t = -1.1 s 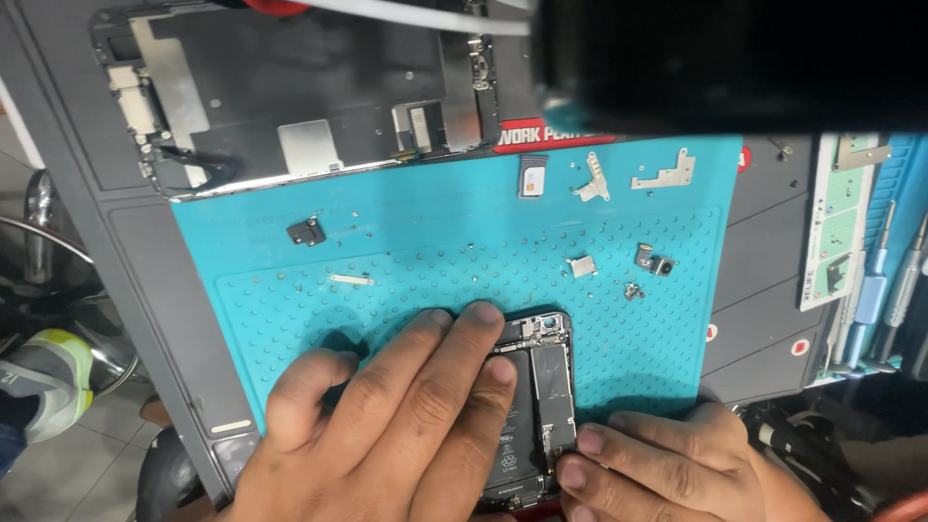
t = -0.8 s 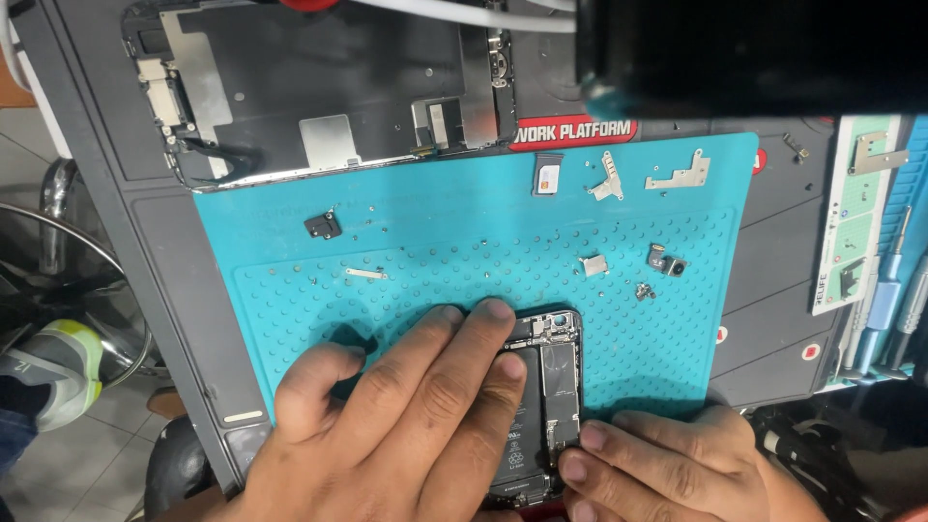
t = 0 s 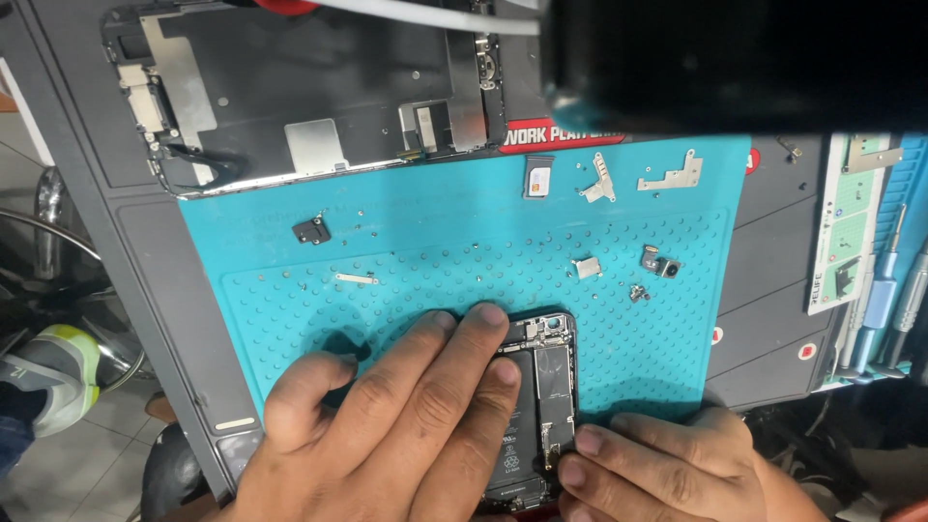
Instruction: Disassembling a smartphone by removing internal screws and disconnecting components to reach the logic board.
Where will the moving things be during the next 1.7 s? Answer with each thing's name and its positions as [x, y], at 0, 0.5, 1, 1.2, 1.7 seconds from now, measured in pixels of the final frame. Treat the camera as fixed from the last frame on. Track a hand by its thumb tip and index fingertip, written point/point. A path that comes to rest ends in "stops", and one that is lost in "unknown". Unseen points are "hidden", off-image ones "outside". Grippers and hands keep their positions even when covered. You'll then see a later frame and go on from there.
left hand: [497, 394]/[506, 380] [492, 418]/[502, 391] [537, 488]/[492, 375] [534, 476]/[491, 377] [534, 468]/[491, 379]
right hand: [612, 459]/[588, 464] [604, 486]/[587, 466] [589, 495]/[599, 468] [599, 501]/[598, 464] [606, 497]/[597, 464]

